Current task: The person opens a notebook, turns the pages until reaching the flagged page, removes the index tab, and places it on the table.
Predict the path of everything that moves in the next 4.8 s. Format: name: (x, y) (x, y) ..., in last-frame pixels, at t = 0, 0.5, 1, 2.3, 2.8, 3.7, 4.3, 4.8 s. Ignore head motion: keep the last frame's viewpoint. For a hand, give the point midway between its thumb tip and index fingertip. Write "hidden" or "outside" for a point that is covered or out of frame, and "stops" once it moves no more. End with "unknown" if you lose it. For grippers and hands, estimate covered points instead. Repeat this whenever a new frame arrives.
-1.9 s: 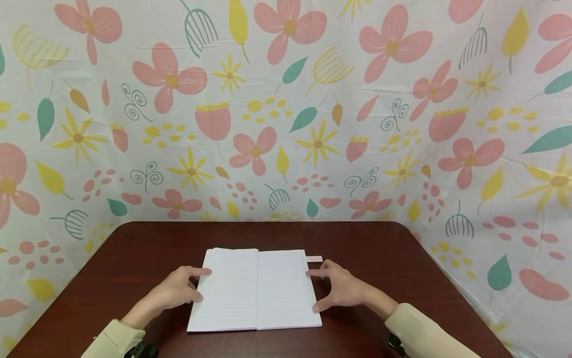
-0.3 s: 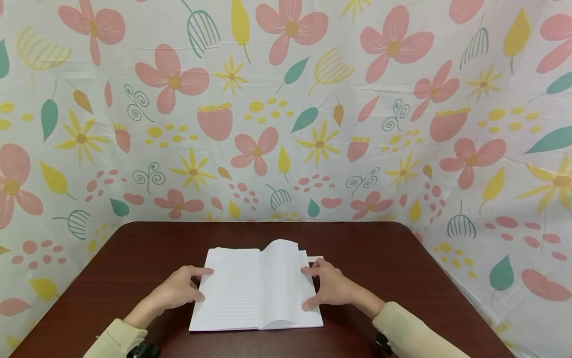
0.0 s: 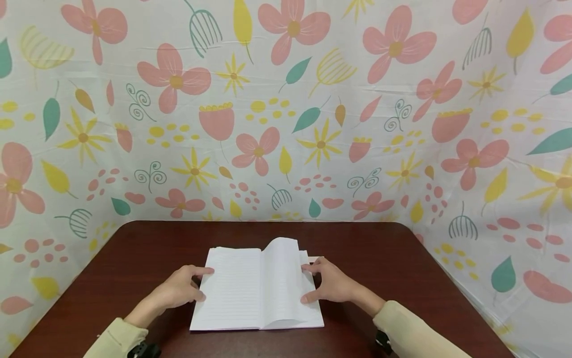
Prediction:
right hand: (311, 283) (313, 273) (306, 271) (276, 271) (266, 271) (250, 275) (251, 284) (253, 286)

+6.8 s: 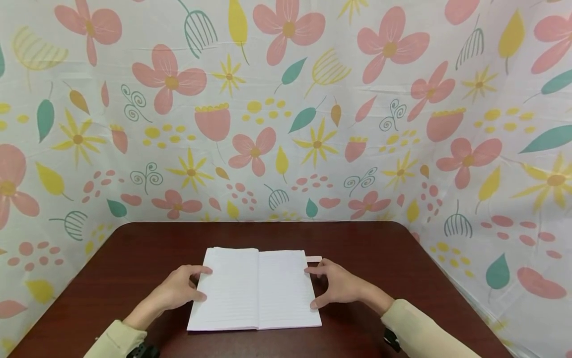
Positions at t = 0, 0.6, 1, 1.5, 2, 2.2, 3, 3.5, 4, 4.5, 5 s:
right hand: (316, 287) (317, 288) (316, 289) (308, 286) (305, 276) (306, 271) (300, 267) (291, 268) (281, 270) (273, 270) (265, 268)

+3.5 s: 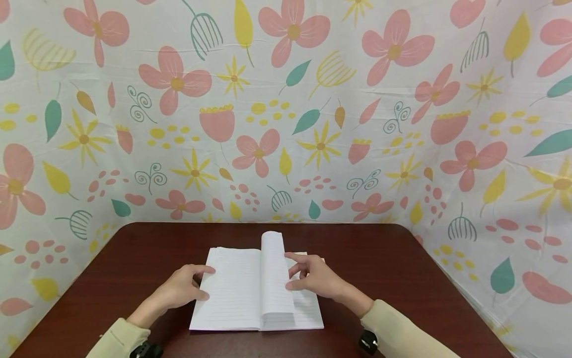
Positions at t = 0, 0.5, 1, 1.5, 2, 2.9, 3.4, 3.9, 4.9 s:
right hand: (294, 270) (284, 271) (276, 271) (268, 269) (258, 274) (256, 285) (262, 285) (293, 283) (320, 289)

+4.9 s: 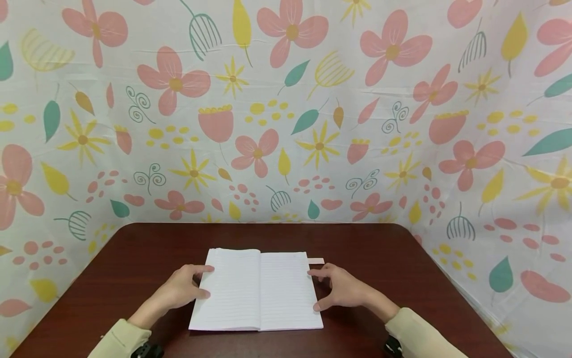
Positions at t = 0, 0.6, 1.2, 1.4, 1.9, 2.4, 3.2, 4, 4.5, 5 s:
right hand: (320, 289) (319, 292) (316, 292) (314, 292) (310, 287) (304, 281) (289, 274) (288, 263) (279, 262) (267, 266)

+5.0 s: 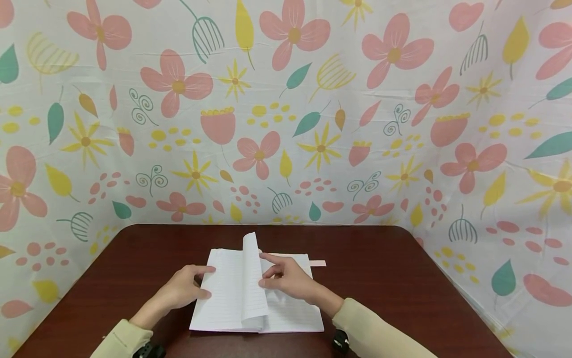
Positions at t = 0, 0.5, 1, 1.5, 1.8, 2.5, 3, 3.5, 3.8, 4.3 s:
right hand: (268, 268) (260, 276) (256, 276) (256, 278) (260, 278) (311, 287) (319, 294) stops

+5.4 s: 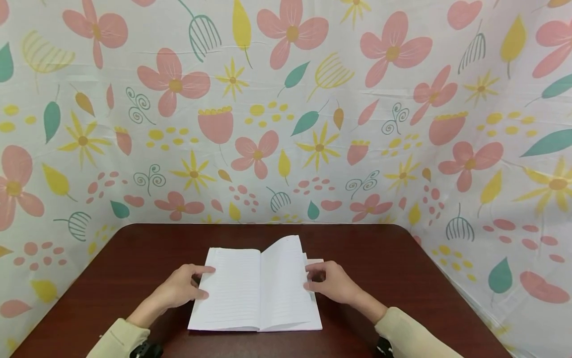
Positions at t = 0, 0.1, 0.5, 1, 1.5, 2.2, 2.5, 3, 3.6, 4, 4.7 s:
right hand: (313, 277) (313, 275) (312, 270) (296, 269) (279, 270) (263, 271) (259, 273) (254, 276) (255, 281) (260, 283) (307, 285)

